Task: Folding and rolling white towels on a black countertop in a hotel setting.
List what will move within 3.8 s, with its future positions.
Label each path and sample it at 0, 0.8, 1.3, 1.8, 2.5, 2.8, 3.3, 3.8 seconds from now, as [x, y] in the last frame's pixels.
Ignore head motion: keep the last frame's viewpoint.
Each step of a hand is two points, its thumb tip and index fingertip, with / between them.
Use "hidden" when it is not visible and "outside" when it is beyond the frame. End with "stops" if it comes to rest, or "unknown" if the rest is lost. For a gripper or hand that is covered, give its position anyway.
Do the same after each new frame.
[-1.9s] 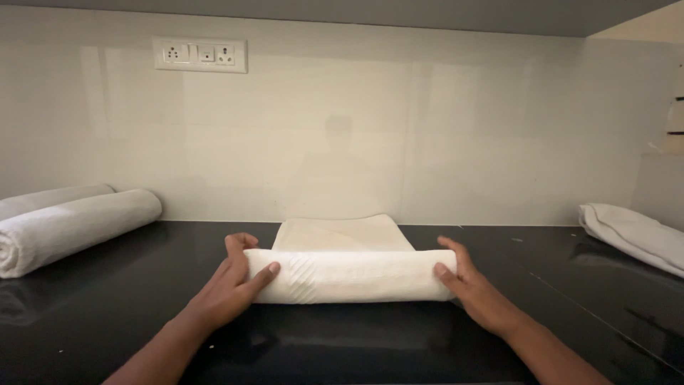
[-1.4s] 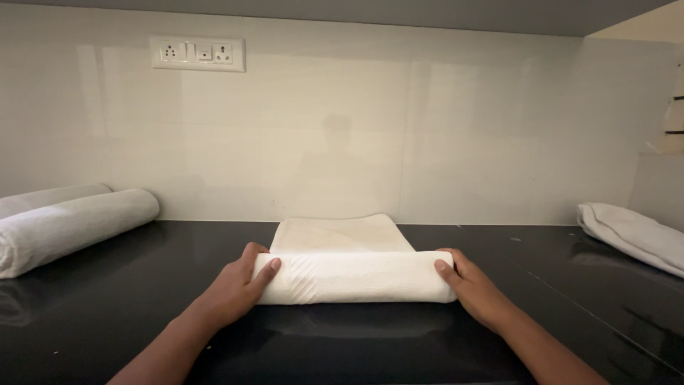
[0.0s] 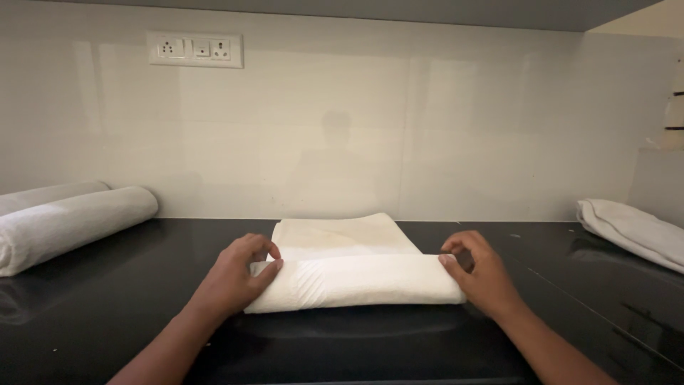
left hand: [280, 264]/[276, 259] [294, 307]/[289, 265] [288, 293]/[285, 248] [287, 270]/[279, 270] [280, 255]/[274, 272] [282, 249]/[272, 273] [298, 249]/[285, 278] [293, 255]/[278, 280]
right hand: [442, 257]/[445, 252] [431, 300]/[430, 265] [448, 291]/[435, 264] [451, 279]/[441, 263] [456, 264]/[438, 262] [444, 245]/[434, 259] [442, 259]/[442, 272] [400, 250]/[407, 230]

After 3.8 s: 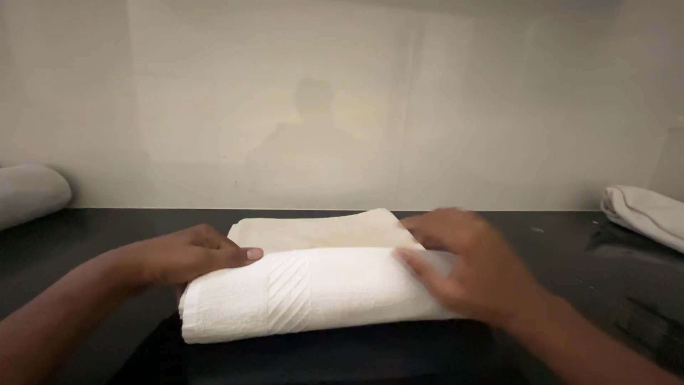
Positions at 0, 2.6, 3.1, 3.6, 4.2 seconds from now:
right hand: [403, 250]/[411, 223] [365, 331]/[353, 283] [360, 333]/[348, 287] [364, 333]/[352, 288] [359, 343]/[346, 297]

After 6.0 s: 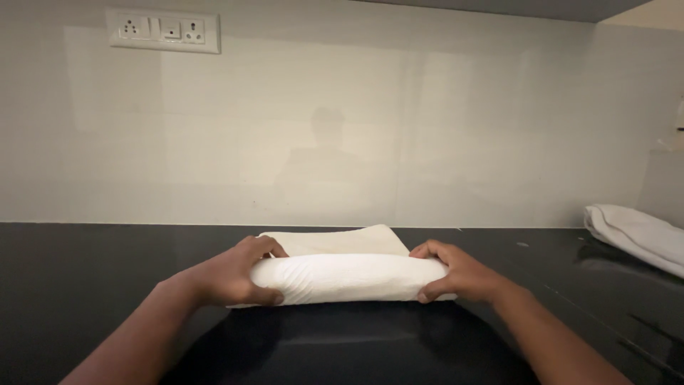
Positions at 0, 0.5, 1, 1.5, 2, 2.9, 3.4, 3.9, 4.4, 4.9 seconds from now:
white towel with diagonal-patterned band: [342, 275] [340, 271] [337, 258] [337, 262] [336, 265] [336, 261] [337, 260] stops
left hand: [279, 302]/[283, 261] [279, 285]/[263, 264] [270, 238]/[249, 256] [267, 230]/[240, 268] [266, 230]/[242, 265] [269, 240]/[268, 227] [277, 260]/[272, 230] [275, 245]/[266, 235] [285, 270]/[261, 222] [273, 279]/[262, 236]
right hand: [422, 299]/[413, 261] [422, 279]/[411, 263] [423, 239]/[420, 252] [428, 231]/[420, 252] [423, 236]/[425, 234] [425, 229]/[415, 247] [429, 231]/[427, 247] [421, 241]/[413, 224] [410, 281]/[411, 226] [409, 283]/[425, 223]

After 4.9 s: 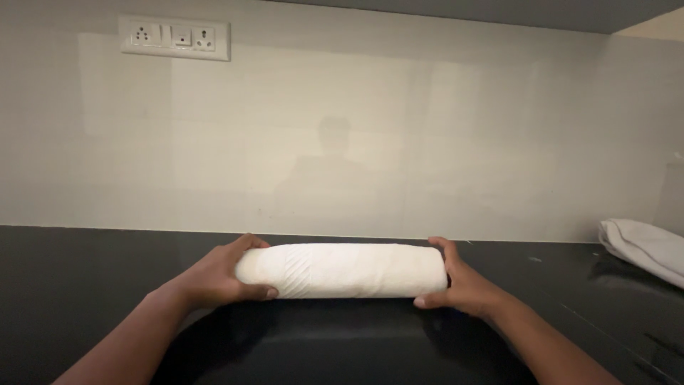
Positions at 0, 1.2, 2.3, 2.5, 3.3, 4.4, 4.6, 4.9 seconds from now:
white towel with diagonal-patterned band: [341, 271] [334, 275] [330, 273] [331, 274] [335, 272] [363, 274] [373, 280] [365, 287]
left hand: [277, 295]/[266, 250] [271, 258]/[257, 269] [255, 235]/[254, 262] [255, 236]/[255, 260] [260, 233]/[249, 269] [364, 310]/[334, 265] [378, 312]/[345, 282] [360, 259]/[347, 299]
right hand: [416, 302]/[432, 239] [415, 292]/[416, 252] [422, 253]/[423, 261] [424, 248]/[420, 263] [431, 241]/[444, 259] [392, 280]/[394, 251] [400, 273]/[392, 257] [381, 259]/[374, 259]

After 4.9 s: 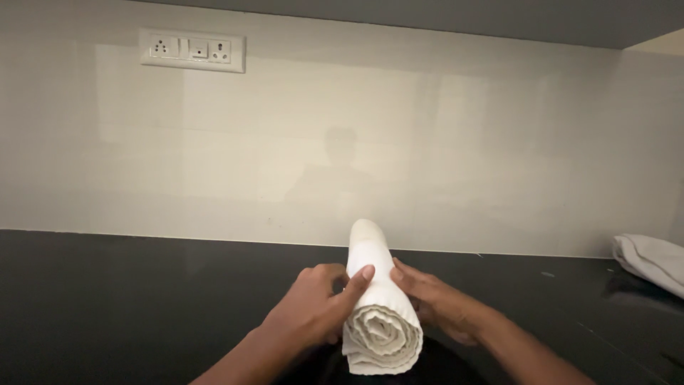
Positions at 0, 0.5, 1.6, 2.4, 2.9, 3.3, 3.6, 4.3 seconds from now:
white towel with diagonal-patterned band: [375, 291] [330, 287] [139, 257] [145, 251] [150, 248] stops
white towel with faint stain: [652, 261] [652, 261] [652, 261] [652, 261] [652, 261] [652, 261] [652, 261] [569, 280]
left hand: [370, 264]/[356, 304] [326, 281]/[315, 310] [149, 287]/[94, 278] [146, 269]/[118, 232] [370, 297]/[357, 270] [499, 303]/[475, 277] [523, 306]/[503, 291] [536, 318]/[540, 251]
right hand: [390, 265]/[383, 265] [338, 284]/[339, 270] [152, 260]/[185, 252] [283, 273]/[299, 283] [554, 287]/[572, 293] [646, 306]/[658, 304] outside [542, 307]/[534, 309]

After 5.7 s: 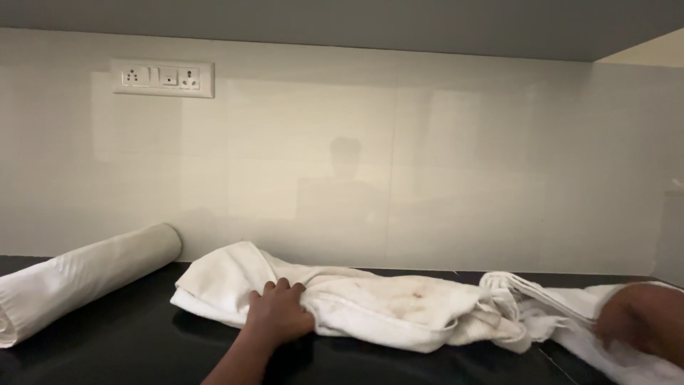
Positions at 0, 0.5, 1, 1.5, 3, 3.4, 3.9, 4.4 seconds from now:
white towel with faint stain: [347, 302] [332, 305] [338, 302] [342, 297] [326, 303] [398, 317] [363, 330] [337, 270]
loosely folded white towel: [598, 321] [599, 313] [635, 319] stops
left hand: [305, 315]/[300, 288] [360, 332]/[355, 298] [359, 322]/[355, 297] [344, 311]/[338, 310] [186, 239]/[190, 228] [241, 260]/[246, 251] [312, 326]/[316, 305] [285, 277]/[289, 276]
right hand: [578, 299]/[591, 298] [542, 314]/[553, 317] [577, 319]/[589, 317] [382, 328]/[388, 304] [486, 240]/[488, 234] [464, 253]/[493, 261] [408, 329]/[416, 282] [440, 249]/[450, 234]

